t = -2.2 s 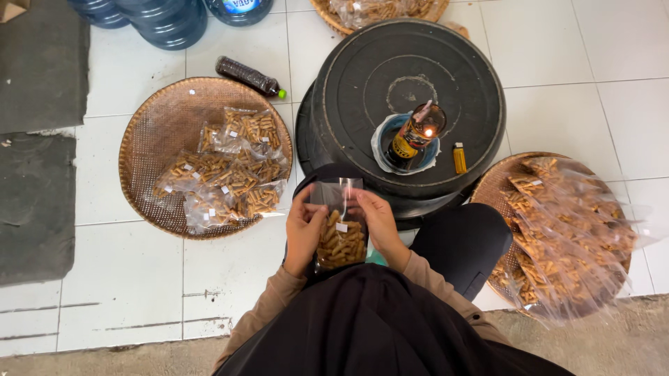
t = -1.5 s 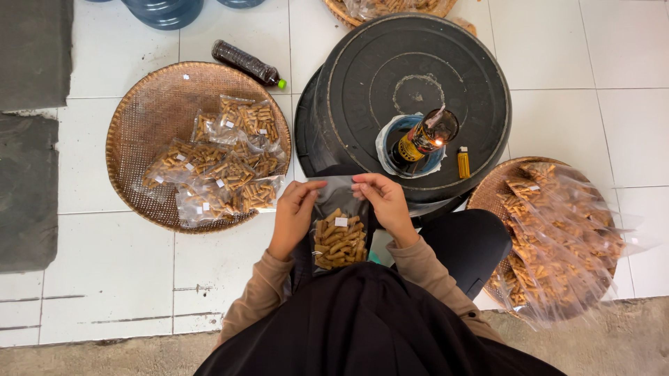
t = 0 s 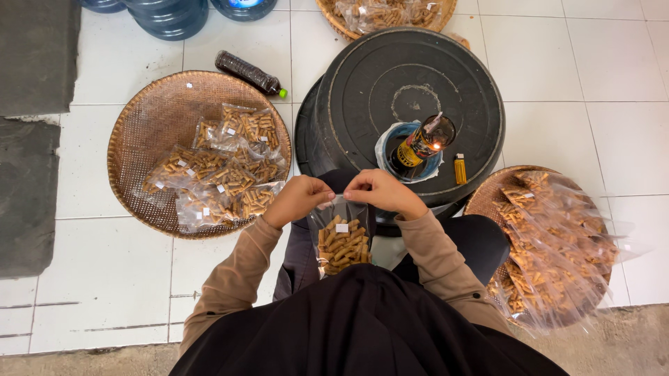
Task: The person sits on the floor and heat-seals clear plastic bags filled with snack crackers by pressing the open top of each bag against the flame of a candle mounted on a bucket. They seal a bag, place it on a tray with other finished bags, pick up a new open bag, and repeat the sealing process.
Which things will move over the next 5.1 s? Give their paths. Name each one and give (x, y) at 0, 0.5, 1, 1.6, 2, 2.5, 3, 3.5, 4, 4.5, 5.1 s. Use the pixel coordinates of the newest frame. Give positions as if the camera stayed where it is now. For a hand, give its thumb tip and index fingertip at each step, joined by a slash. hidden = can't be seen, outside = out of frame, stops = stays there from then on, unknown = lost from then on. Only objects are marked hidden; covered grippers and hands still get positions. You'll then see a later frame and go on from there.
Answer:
clear bag of crackers with white label: (342, 240) (335, 234) (338, 242) (341, 242) (341, 243) (339, 244) (335, 244) (331, 248) (334, 250) (339, 251) (368, 246)
left hand: (334, 195)/(333, 198) (326, 186)/(325, 188) (329, 198)/(328, 200) (332, 201)/(331, 201) (330, 204)/(329, 203) (307, 214)/(308, 214) (298, 210)/(297, 200) (320, 214)/(320, 216) (323, 220)/(324, 221) (339, 221)/(337, 217) (379, 211)/(378, 212)
right hand: (348, 196)/(349, 196) (333, 189)/(334, 193) (335, 199)/(338, 202) (338, 201)/(340, 203) (337, 203)/(338, 205) (332, 206)/(335, 209) (327, 206)/(329, 207) (325, 210)/(328, 211) (340, 210)/(344, 215) (355, 212)/(357, 218) (389, 209)/(381, 209)

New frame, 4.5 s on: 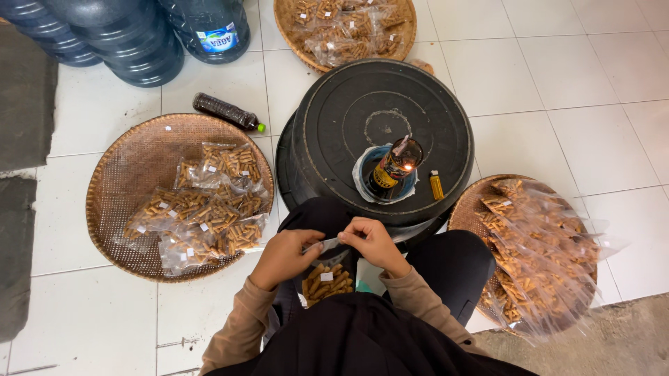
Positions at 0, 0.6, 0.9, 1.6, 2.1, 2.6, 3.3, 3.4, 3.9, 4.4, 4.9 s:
clear bag of crackers with white label: (327, 277) (355, 269) (373, 259) (384, 230) (383, 229) (383, 226) (385, 223) (386, 223) (388, 223) stops
left hand: (324, 247)/(323, 242) (362, 232)/(362, 234) (383, 225)/(382, 226) (385, 182)/(383, 188) (386, 179)/(384, 185) (383, 179)/(377, 182) (380, 178)/(373, 181) (379, 178)/(373, 181) (377, 178)/(371, 180) stops
right hand: (340, 236)/(343, 242) (372, 230)/(365, 230) (393, 223)/(386, 225) (399, 183)/(396, 186) (401, 181)/(398, 185) (402, 179)/(398, 182) (407, 177)/(404, 180) (407, 178)/(404, 180) (412, 179)/(409, 180) (416, 179)/(413, 180) (419, 178)/(416, 181)

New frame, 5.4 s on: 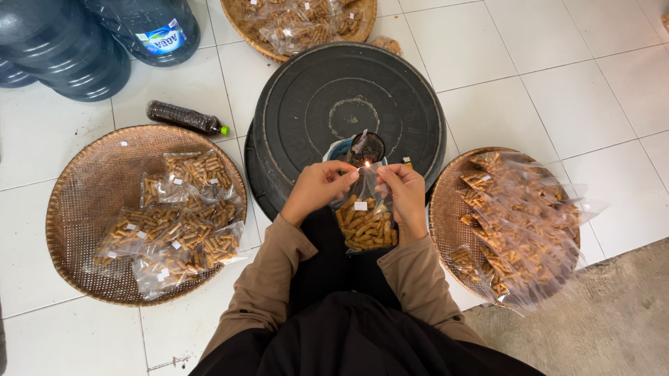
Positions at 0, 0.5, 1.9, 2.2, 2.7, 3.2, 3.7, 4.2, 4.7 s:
clear bag of crackers with white label: (365, 216) (366, 216) (369, 214) (370, 215) (375, 215) (383, 261) (381, 279) (376, 280) (373, 279)
left hand: (353, 177)/(352, 175) (354, 174)/(354, 177) (349, 174)/(338, 163) (348, 173)/(338, 162) (353, 177)/(346, 162) (372, 245)/(374, 235) (377, 251)/(377, 247) (376, 248)/(374, 244) (379, 243)/(378, 240)
right hand: (384, 169)/(381, 171) (385, 170)/(382, 172) (396, 169)/(392, 171) (398, 169)/(396, 171) (406, 173)/(404, 174) (414, 235)/(411, 239) (413, 240)/(408, 241) (390, 241)/(384, 235) (387, 242)/(381, 239)

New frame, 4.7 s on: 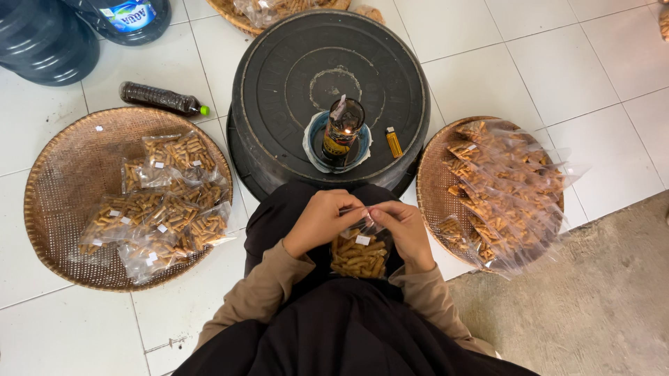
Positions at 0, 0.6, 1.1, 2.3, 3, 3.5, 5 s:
clear bag of crackers with white label: (361, 249) (366, 197) (362, 190) (366, 185) (368, 184) (373, 184) (379, 184)
left hand: (365, 212)/(364, 210) (345, 156)/(346, 156) (338, 149)/(341, 152) (342, 146)/(339, 143) (342, 147)/(325, 137) (346, 146)/(328, 137) (355, 141)/(334, 138)
right hand: (374, 212)/(368, 210) (371, 150)/(365, 153) (365, 142)/(364, 145) (375, 136)/(374, 140) (381, 137)/(379, 139) (388, 137)/(385, 139) (401, 138)/(399, 141)

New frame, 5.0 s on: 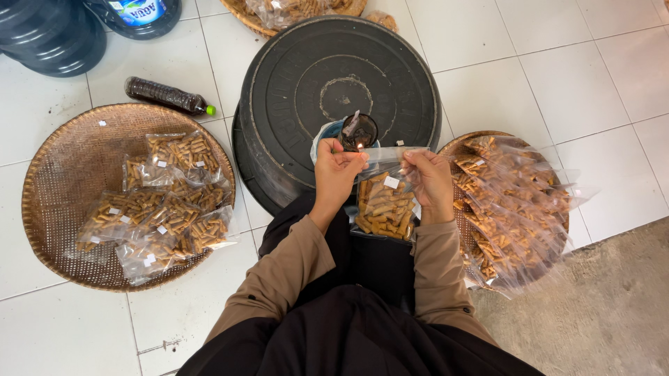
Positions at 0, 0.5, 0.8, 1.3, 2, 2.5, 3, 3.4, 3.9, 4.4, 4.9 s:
clear bag of crackers with white label: (386, 198) (385, 198) (383, 198) (380, 197) (371, 198) (367, 199) (366, 197) (374, 197) (378, 197) (382, 203) (378, 229)
left hand: (363, 154)/(342, 150) (361, 154)/(341, 150) (358, 154)/(339, 151) (351, 156)/(333, 152) (341, 157)/(322, 153) (336, 157)/(316, 153) (337, 156)/(318, 151) (347, 153)/(328, 149) (353, 153)/(334, 148) (359, 160)/(339, 154) (355, 216)/(344, 176)
right hand: (410, 152)/(408, 155) (408, 152)/(405, 154) (407, 152)/(404, 154) (400, 151)/(397, 152) (388, 150)/(386, 152) (382, 150)/(381, 154) (383, 149)/(381, 152) (394, 149)/(393, 152) (400, 150)/(398, 152) (408, 158)/(407, 159) (403, 206)/(405, 206)

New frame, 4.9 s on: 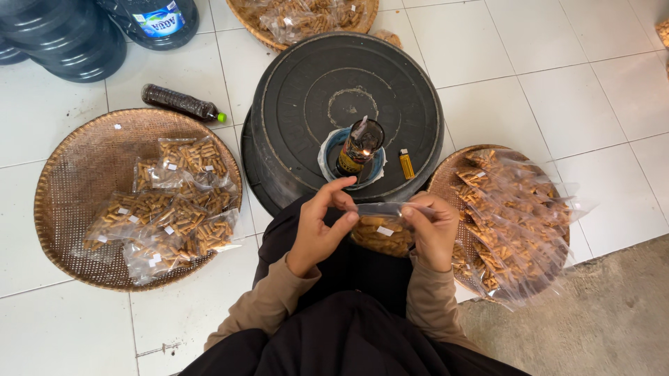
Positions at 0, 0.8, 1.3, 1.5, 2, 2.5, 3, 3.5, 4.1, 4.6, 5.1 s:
clear bag of crackers with white label: (382, 231) (354, 239) (279, 240) (172, 213) (147, 255) (192, 255) (224, 290) stops
clear open-topped bag of crackers: (462, 261) (462, 261) (462, 261) (462, 261) (462, 261) (462, 265) (460, 251) (347, 238) (371, 266) (383, 286) (372, 309)
left hand: (359, 217)/(350, 178) (344, 243)/(337, 211) (241, 240)/(248, 234) (150, 231)/(148, 231) (166, 250)/(156, 248) (176, 240)/(144, 252) (369, 251)/(357, 199) (366, 266)/(355, 222) (357, 270)/(353, 228) (231, 255)/(205, 262) (235, 295)/(230, 296)
right hand: (405, 209)/(408, 209) (359, 231)/(362, 228) (377, 240)/(383, 213) (452, 222)/(455, 215) (471, 265)/(496, 289) (475, 262)/(480, 269) (491, 264)/(492, 265) (393, 258)/(413, 233) (387, 249)/(361, 220) (403, 250)/(366, 263) (400, 269)/(362, 284)

